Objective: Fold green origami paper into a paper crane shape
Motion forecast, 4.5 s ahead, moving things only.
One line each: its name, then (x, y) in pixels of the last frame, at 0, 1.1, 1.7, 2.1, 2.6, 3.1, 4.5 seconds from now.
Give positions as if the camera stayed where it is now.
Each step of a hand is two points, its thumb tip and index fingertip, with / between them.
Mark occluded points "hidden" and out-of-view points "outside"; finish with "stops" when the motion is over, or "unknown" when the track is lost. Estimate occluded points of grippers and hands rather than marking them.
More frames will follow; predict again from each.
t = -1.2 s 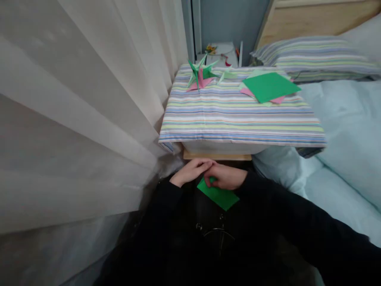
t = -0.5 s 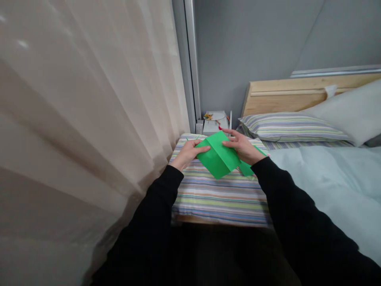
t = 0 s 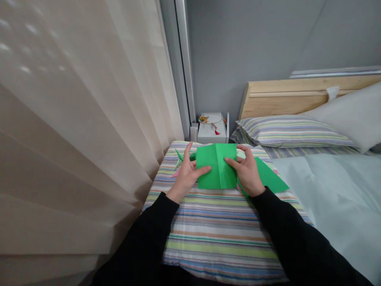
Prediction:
creased green origami paper: (217, 166) (215, 175) (214, 178) (214, 180) (214, 182) (219, 178) (219, 172)
left hand: (212, 168)/(191, 144) (210, 169)/(208, 167) (212, 170)/(213, 171) (214, 172)/(214, 173) (213, 170)/(214, 172) (216, 174)/(216, 184) (216, 169)/(216, 165)
right hand: (225, 158)/(236, 147) (219, 171)/(217, 171) (218, 172)/(218, 174) (217, 174)/(216, 176) (218, 173)/(218, 176) (220, 167)/(220, 170) (220, 165)/(223, 167)

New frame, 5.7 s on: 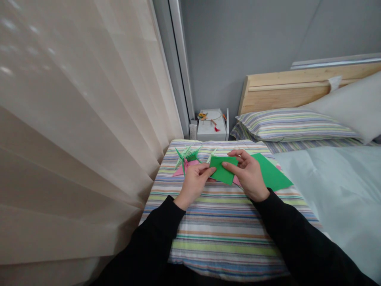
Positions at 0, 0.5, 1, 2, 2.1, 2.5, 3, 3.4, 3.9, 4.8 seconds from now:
creased green origami paper: (223, 169) (223, 169) (219, 176) (220, 182) (220, 182) (220, 182) (221, 187) (218, 178) (217, 181) (227, 171)
left hand: (219, 168)/(218, 172) (224, 175)/(221, 173) (220, 172)/(216, 163) (220, 172)/(218, 168) (220, 172)/(218, 168) (221, 174)/(218, 171) (223, 177)/(223, 178) (219, 169)/(217, 171) (216, 168)/(218, 173) (218, 171)/(216, 175)
right hand: (222, 163)/(229, 156) (223, 163)/(232, 162) (219, 168)/(223, 169) (219, 168)/(221, 167) (219, 168)/(221, 168) (218, 168)/(220, 171) (215, 171)/(220, 174) (217, 168)/(221, 169) (217, 169)/(220, 171) (222, 166)/(231, 158)

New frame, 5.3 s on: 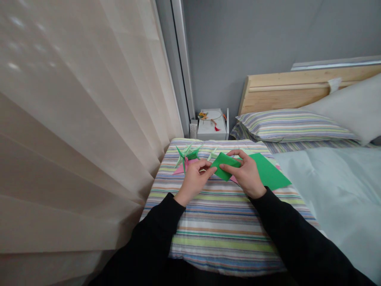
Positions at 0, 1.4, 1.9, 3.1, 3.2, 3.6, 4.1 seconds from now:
left hand: (218, 168)/(215, 171) (216, 165)/(208, 171) (221, 162)/(213, 165) (219, 162)/(213, 166) (218, 162)/(213, 166) (216, 160)/(210, 166) (214, 159)/(207, 165)
right hand: (219, 166)/(227, 156) (214, 168)/(212, 166) (216, 164)/(215, 163) (214, 166)/(216, 167) (215, 166)/(215, 167) (214, 166)/(213, 164) (214, 166)/(212, 164)

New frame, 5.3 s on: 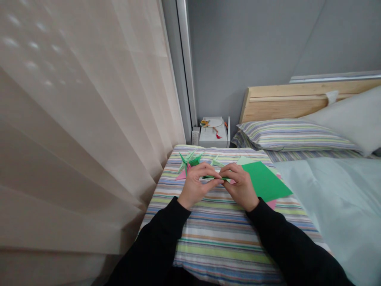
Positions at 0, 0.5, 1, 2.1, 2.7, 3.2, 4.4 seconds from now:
creased green origami paper: (219, 178) (224, 179) (217, 175) (215, 172) (213, 161) (215, 167) (217, 184)
left hand: (225, 181)/(222, 180) (223, 180)/(224, 179) (215, 172)/(213, 173) (220, 177)/(213, 161) (207, 165)/(200, 153) (208, 164)/(195, 146) (211, 166)/(206, 156)
right hand: (220, 177)/(217, 180) (219, 178)/(217, 181) (223, 176)/(223, 174) (224, 171)/(224, 173) (234, 163)/(241, 168) (221, 170)/(226, 157) (217, 177)/(222, 180)

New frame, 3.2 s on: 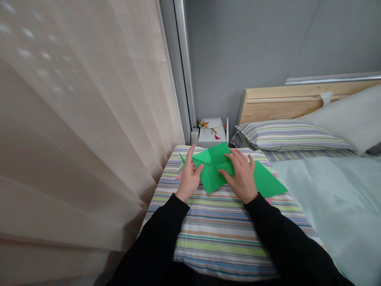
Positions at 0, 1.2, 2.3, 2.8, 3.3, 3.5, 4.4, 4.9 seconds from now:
creased green origami paper: (214, 167) (216, 182) (222, 200) (225, 197) (222, 199) (222, 199) (220, 172) (218, 182)
left hand: (207, 164)/(195, 146) (210, 165)/(205, 156) (220, 176)/(220, 171) (218, 175)/(219, 174) (219, 177)/(218, 176) (220, 178)/(220, 177) (212, 170)/(208, 162) (221, 177)/(217, 177)
right hand: (219, 169)/(224, 157) (215, 175)/(221, 179) (216, 177)/(221, 187) (217, 176)/(217, 178) (220, 176)/(216, 177) (219, 177)/(216, 178) (231, 166)/(233, 169) (220, 172)/(220, 173)

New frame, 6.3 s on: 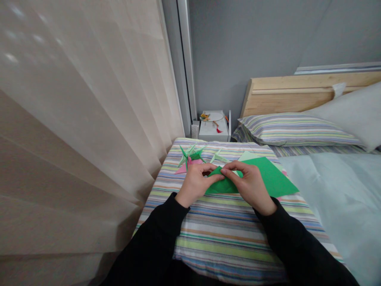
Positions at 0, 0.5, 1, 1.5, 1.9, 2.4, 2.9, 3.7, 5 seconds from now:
creased green origami paper: (223, 182) (229, 175) (224, 170) (222, 188) (220, 177) (216, 172) (217, 174) (217, 174) (215, 181)
left hand: (226, 177)/(223, 175) (210, 162)/(205, 161) (214, 161)/(208, 159) (221, 171)/(216, 172) (219, 167)/(215, 164) (218, 166)/(211, 153) (218, 167)/(211, 152) (218, 167)/(209, 154) (208, 157)/(204, 164)
right hand: (221, 170)/(222, 174) (235, 160)/(237, 165) (237, 161)/(238, 165) (224, 172)/(227, 178) (224, 168)/(228, 173) (227, 165)/(230, 168) (227, 166)/(230, 168) (227, 165)/(230, 169) (222, 173)/(226, 178)

